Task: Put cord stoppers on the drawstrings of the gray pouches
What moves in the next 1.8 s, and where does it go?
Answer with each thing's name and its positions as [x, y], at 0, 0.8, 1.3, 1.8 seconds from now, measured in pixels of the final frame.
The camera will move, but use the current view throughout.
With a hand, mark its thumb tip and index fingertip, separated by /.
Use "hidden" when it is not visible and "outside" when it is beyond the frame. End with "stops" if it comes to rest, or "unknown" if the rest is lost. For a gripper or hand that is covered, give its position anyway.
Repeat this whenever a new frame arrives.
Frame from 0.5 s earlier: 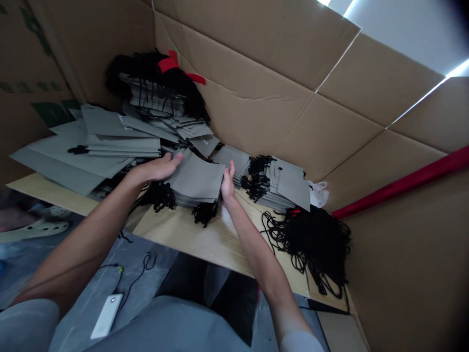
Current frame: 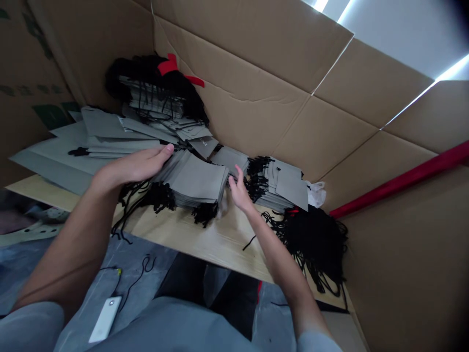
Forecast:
single black cord: [253, 239] [255, 219] [221, 176] hidden
left hand: [176, 153]/[171, 154] [187, 152]/[190, 162] [218, 185]/[209, 201] unknown
right hand: [223, 180]/[227, 171] [243, 216]/[246, 217] [248, 164]/[254, 166] [239, 171]/[238, 169]

